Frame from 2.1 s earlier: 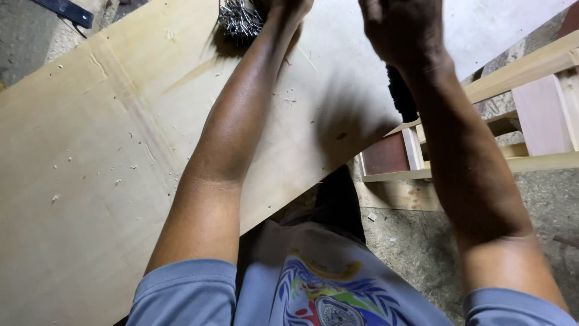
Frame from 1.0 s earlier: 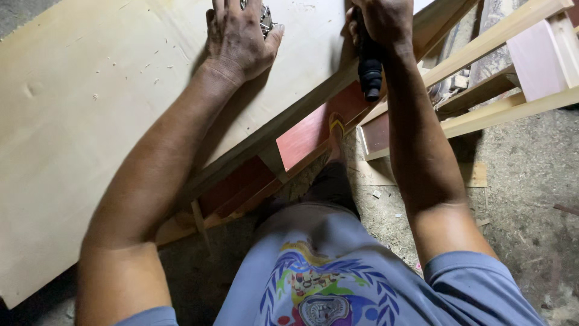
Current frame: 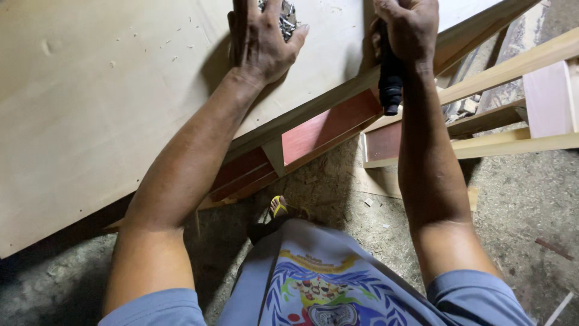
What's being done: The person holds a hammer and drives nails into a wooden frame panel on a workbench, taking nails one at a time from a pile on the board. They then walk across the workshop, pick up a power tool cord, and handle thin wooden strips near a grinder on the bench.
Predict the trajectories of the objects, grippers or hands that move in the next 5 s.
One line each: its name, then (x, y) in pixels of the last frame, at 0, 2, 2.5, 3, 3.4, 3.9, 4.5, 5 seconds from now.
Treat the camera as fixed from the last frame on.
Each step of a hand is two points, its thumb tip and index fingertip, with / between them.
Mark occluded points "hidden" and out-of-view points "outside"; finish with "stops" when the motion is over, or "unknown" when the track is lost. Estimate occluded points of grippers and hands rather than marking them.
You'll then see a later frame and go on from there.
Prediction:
black claw hammer: (390, 68) hidden (330, 29) (362, 145) (344, 167) (302, 246) (243, 269) (188, 221)
magnet covered with nails: (283, 20) hidden hidden (222, 153) (279, 199) (268, 245) (225, 300) (169, 274)
long thin wooden strip: hidden hidden hidden (183, 198) (183, 198) (183, 198) (183, 198) (158, 185)

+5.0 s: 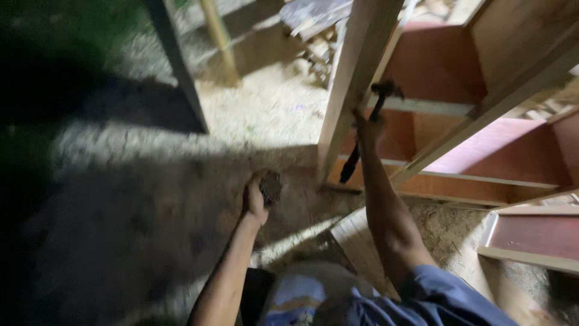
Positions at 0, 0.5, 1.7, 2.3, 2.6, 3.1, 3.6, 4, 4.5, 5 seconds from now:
black claw hammer: (369, 127) (361, 185) (262, 116) (262, 56) (304, 52) (362, 18) (406, 23) (448, 17) (499, 8) outside
magnet covered with nails: (270, 187) (255, 154) (227, 57) (274, 22) (306, 23) (353, 14) (396, 10) (428, 8) outside outside
long thin wooden strip: (386, 59) (369, 131) (343, 60) outside (369, 1) outside outside outside outside outside
left hand: (263, 167)/(273, 170) (258, 138)/(250, 152) (232, 39)/(236, 51) (284, 10)/(280, 17) (318, 12)/(313, 19) (364, 7)/(361, 13) (409, 5)/(405, 11) (444, 0)/(441, 9) outside outside
right hand: (354, 98)/(364, 113) (360, 174)/(347, 163) (245, 114)/(256, 114) (253, 51)/(273, 51) (297, 42)/(315, 52) (358, 10)/(360, 18) (406, 14)/(404, 24) (449, 10)/(445, 16) (490, 3)/(495, 6) outside

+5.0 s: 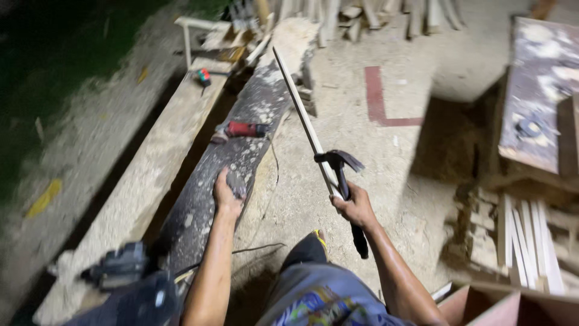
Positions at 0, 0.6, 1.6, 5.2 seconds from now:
black claw hammer: (346, 192) (306, 131) (231, 161) hidden
magnet covered with nails: (235, 184) (235, 172) (208, 205) hidden
long thin wooden strip: (306, 122) (230, 109) (141, 169) (137, 135)
left hand: (226, 166)/(234, 171) (220, 162)/(225, 165) (202, 193)/(202, 218) unknown
right hand: (333, 197)/(336, 193) (300, 134)/(297, 132) (218, 171)/(199, 165) unknown

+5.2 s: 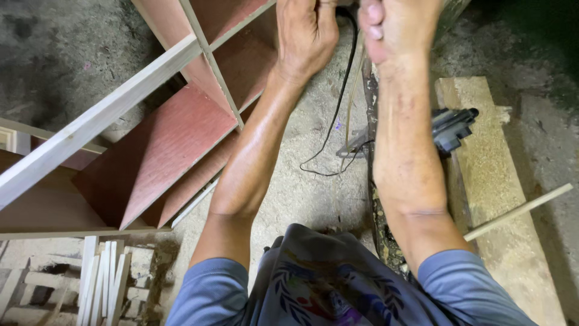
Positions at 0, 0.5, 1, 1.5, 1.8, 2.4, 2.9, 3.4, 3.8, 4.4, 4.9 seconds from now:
long thin wooden strip: (518, 211) (518, 211) (518, 211) (518, 211) (518, 211) (518, 211) (518, 211) (572, 307) (556, 266) outside outside

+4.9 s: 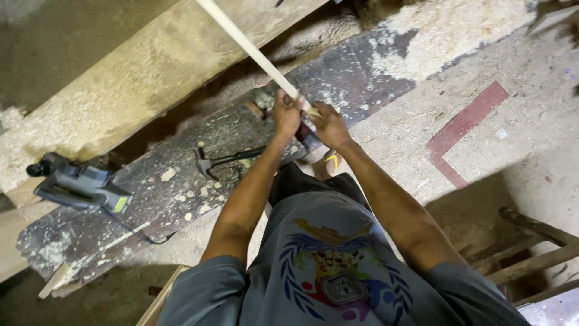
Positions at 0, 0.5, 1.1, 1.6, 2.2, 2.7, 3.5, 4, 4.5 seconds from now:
long thin wooden strip: (253, 53) (340, 52) (385, 107) hidden hidden hidden hidden hidden hidden
left hand: (305, 90)/(297, 87) (368, 92)/(364, 91) (426, 197)/(418, 196) (452, 279)/(447, 275) outside outside outside outside outside
right hand: (304, 109)/(305, 95) (410, 105)/(419, 94) (450, 214)/(447, 213) (459, 297)/(455, 294) outside outside outside outside outside

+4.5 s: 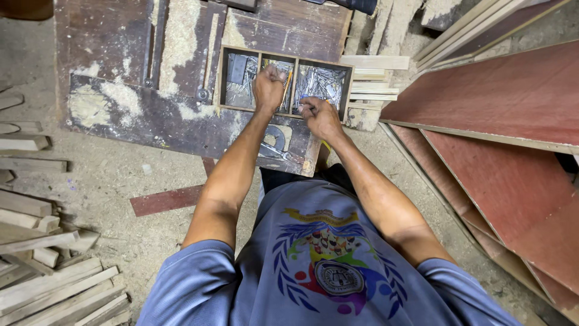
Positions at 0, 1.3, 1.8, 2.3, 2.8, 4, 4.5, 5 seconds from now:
short pale wooden plank: (371, 73) (371, 73) (371, 73) (371, 73) (352, 65) (251, 255) outside outside
small bunch of nails: (280, 77) (351, 132) (369, 132) (350, 102) (350, 100) (255, 264) hidden hidden
left hand: (286, 70)/(280, 76) (350, 131)/(354, 124) (373, 129)/(375, 127) (352, 94)/(352, 96) (350, 94)/(354, 96) (259, 263)/(253, 260) outside outside
right hand: (296, 104)/(296, 94) (368, 141)/(372, 127) (384, 125)/(382, 109) (346, 61)/(352, 50) (356, 54)/(358, 59) (245, 257)/(247, 255) outside outside

